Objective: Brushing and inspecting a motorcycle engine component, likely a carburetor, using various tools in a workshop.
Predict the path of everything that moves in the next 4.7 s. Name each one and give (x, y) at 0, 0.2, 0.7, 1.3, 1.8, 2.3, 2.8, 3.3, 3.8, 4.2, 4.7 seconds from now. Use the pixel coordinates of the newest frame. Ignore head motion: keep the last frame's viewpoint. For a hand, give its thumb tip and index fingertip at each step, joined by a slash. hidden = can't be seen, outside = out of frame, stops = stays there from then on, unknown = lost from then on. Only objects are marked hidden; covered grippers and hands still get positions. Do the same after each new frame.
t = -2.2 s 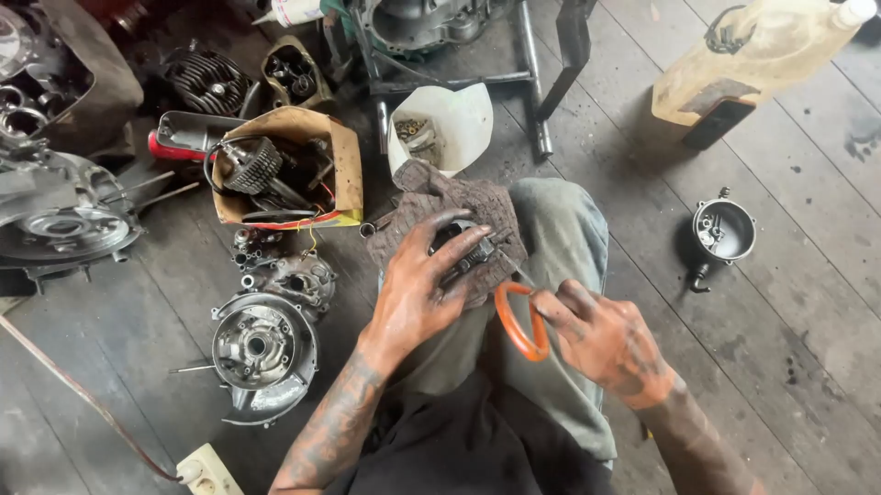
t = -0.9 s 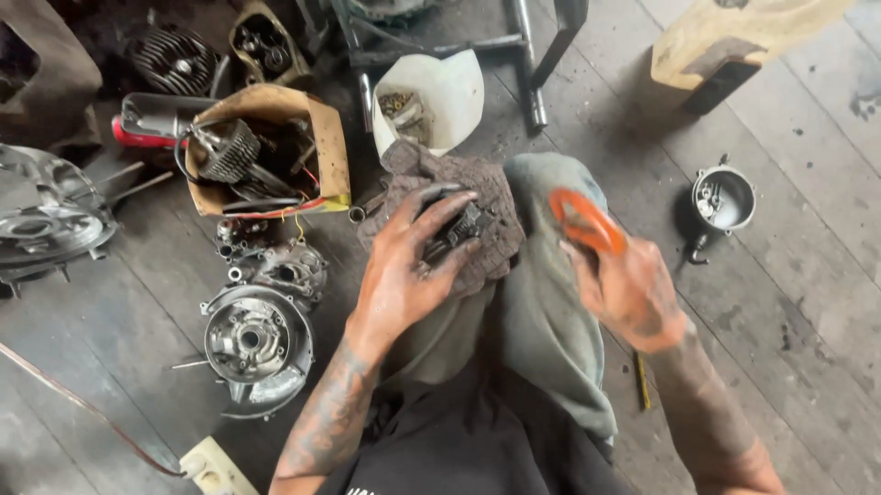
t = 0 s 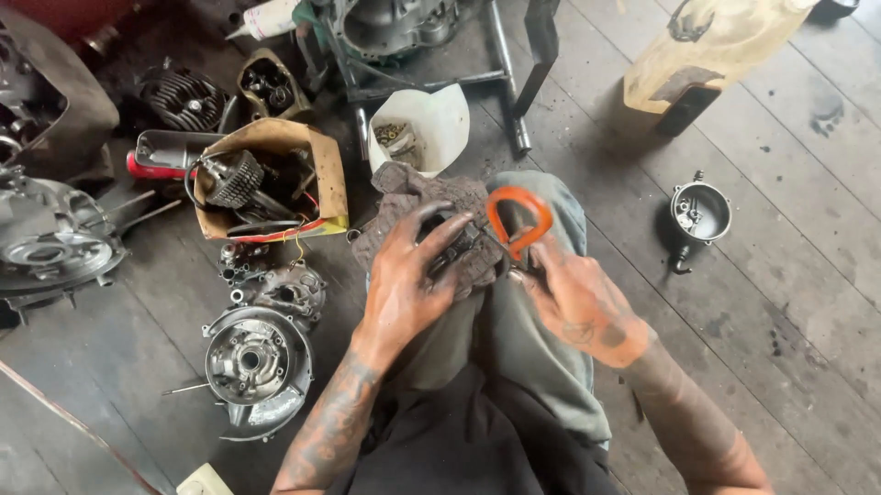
orange-handled scissors: (519, 241) (518, 242) (506, 244) (519, 245) (509, 241) (511, 241) (534, 258) (515, 233) (519, 255) (530, 252) (555, 221)
right hand: (517, 280)/(527, 260) (511, 282)/(522, 256) (517, 277)/(520, 253) (523, 288)/(534, 262) (515, 278)/(513, 237) (513, 278)/(516, 237) (530, 295)/(536, 259) (522, 268)/(526, 234) (516, 278)/(523, 258) (530, 284)/(529, 244) (538, 253)/(556, 225)

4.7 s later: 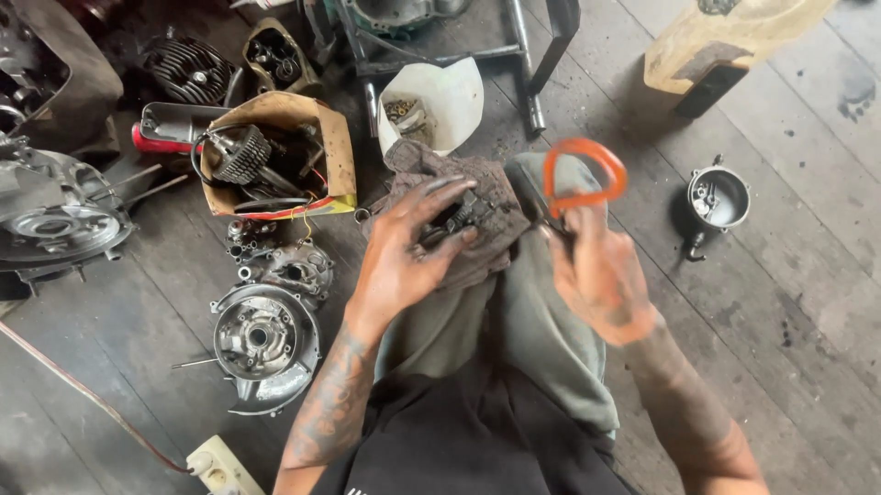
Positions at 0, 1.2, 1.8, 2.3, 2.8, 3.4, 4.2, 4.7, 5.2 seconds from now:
orange-handled scissors: (566, 201) (516, 220) (504, 206) (506, 226) (571, 191) (513, 217) (521, 206) (556, 190) (532, 232)
right hand: (547, 235)/(567, 205) (519, 255)/(527, 224) (524, 244)/(525, 209) (528, 256)/(525, 225) (562, 236)/(580, 217) (534, 256)/(541, 211) (532, 253)/(529, 212) (550, 238)/(558, 204) (540, 266)/(545, 241)

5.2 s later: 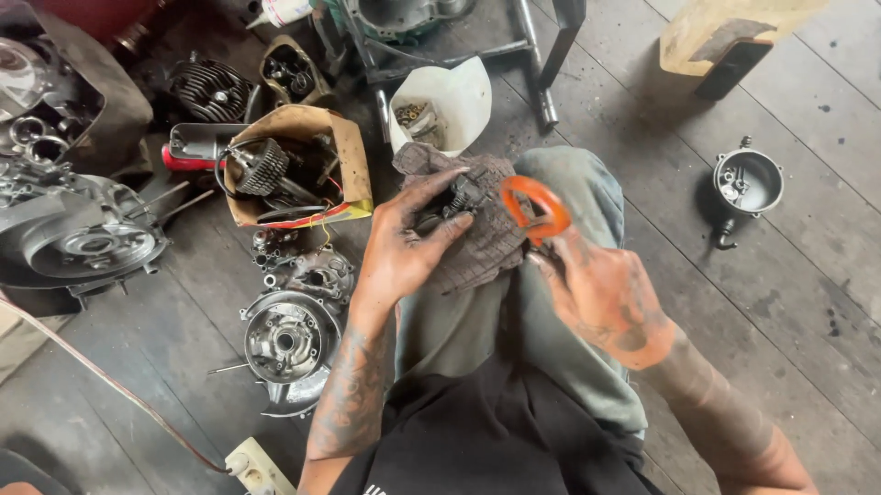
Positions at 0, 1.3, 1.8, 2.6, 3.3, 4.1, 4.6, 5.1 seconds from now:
orange-handled scissors: (537, 226) (546, 222) (609, 233) (606, 232) (558, 232) (525, 199) (558, 219) (571, 247)
dark metal carburetor: (445, 203) (430, 187) (446, 223) (432, 210) (436, 211) (448, 215) (453, 213) (483, 221)
left hand: (473, 220)/(461, 174) (455, 200)/(446, 153) (470, 253)/(457, 193) (462, 236)/(429, 189) (465, 246)/(435, 181) (477, 243)/(463, 188) (483, 236)/(461, 185) (510, 239)/(487, 187)
right hand: (547, 259)/(551, 234) (547, 245)/(562, 234) (586, 258)/(604, 223) (582, 256)/(599, 223) (539, 257)/(552, 220) (539, 232)/(534, 196) (555, 255)/(562, 218) (598, 243)/(581, 224)

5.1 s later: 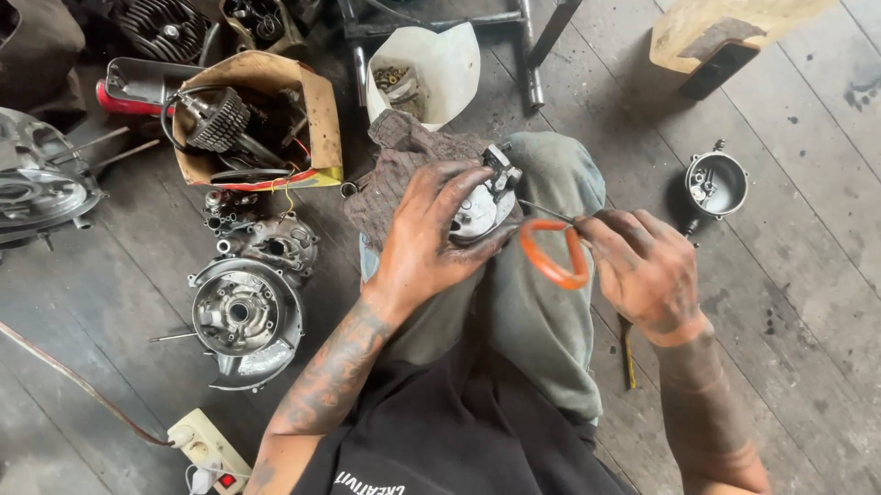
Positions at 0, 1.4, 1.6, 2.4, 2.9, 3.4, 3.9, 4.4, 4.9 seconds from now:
orange-handled scissors: (564, 239) (538, 211) (544, 196) (522, 186) (519, 194) (532, 190) (534, 176) (525, 199) (549, 218)
dark metal carburetor: (480, 205) (473, 209) (477, 208) (460, 183) (459, 205) (465, 199) (465, 190) (463, 194) (467, 180)
left hand: (505, 226)/(490, 170) (505, 231)/(469, 184) (503, 230)/(467, 185) (485, 219)/(454, 174) (487, 221)/(448, 187) (497, 219)/(447, 184) (501, 207)/(449, 175) (496, 212)/(444, 175) (486, 203)/(447, 155)
right hand: (592, 238)/(577, 217) (573, 241)/(561, 222) (580, 226)/(564, 206) (559, 235)/(541, 213) (556, 227)/(539, 211) (565, 224)/(545, 211) (558, 208)/(545, 190) (569, 221)/(553, 207) (591, 212)/(569, 201)

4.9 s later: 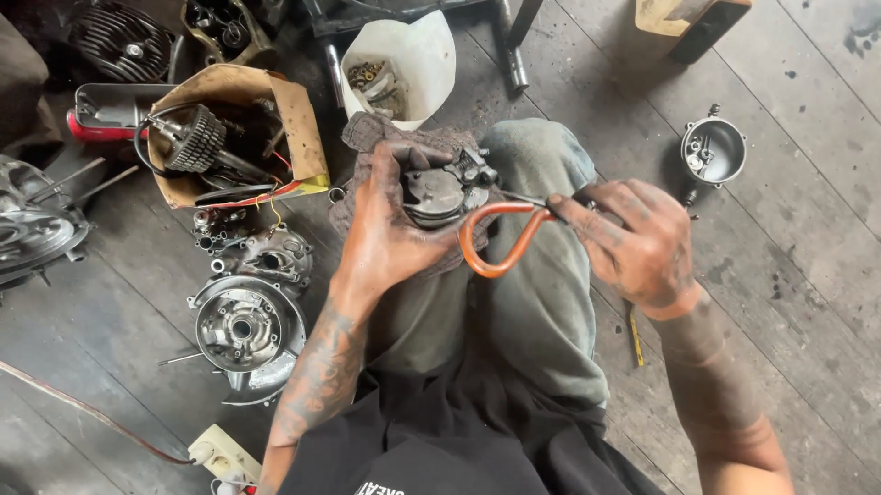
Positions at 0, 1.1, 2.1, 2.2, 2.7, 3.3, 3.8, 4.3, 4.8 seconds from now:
orange-handled scissors: (534, 220) (536, 196) (514, 183) (510, 184) (497, 189) (525, 189) (502, 195) (515, 200) (507, 192)
dark metal carburetor: (445, 190) (439, 203) (448, 214) (447, 218) (438, 212) (440, 214) (446, 211) (436, 215) (448, 215)
left hand: (467, 211)/(421, 165) (478, 225)/(436, 186) (484, 228)/(436, 221) (483, 230)/(435, 224) (480, 227)/(423, 216) (477, 233)/(419, 221) (482, 231)/(429, 221) (474, 229)/(418, 219) (482, 229)/(428, 219)
right hand: (576, 212)/(554, 201) (558, 229)/(554, 205) (542, 222)/(535, 195) (547, 217)/(537, 194) (550, 216)/(533, 198) (563, 212)/(549, 202) (556, 221)/(537, 202) (554, 217)/(541, 207) (550, 214)/(536, 205)

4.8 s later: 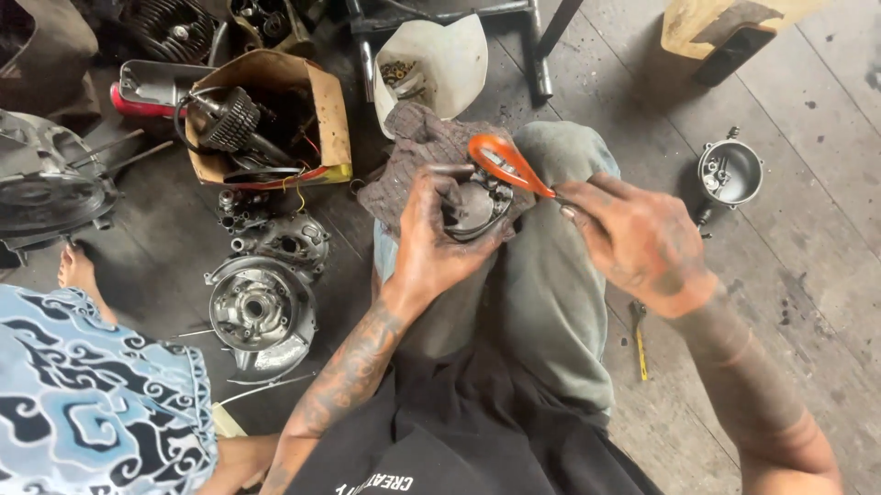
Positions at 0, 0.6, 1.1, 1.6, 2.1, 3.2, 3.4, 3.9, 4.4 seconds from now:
orange-handled scissors: (534, 183) (533, 187) (540, 184) (524, 191) (544, 185) (550, 186) (537, 204) (518, 201) (539, 205)
dark metal carburetor: (475, 202) (468, 201) (469, 207) (465, 197) (472, 208) (475, 203) (475, 207) (477, 204) (492, 211)
left hand: (507, 218)/(455, 204) (504, 218)/(445, 208) (500, 220)/(447, 210) (501, 213)/(443, 208) (504, 225)/(452, 213) (506, 227)/(447, 205) (508, 227)/(447, 205) (513, 223)/(451, 198) (504, 240)/(467, 194)

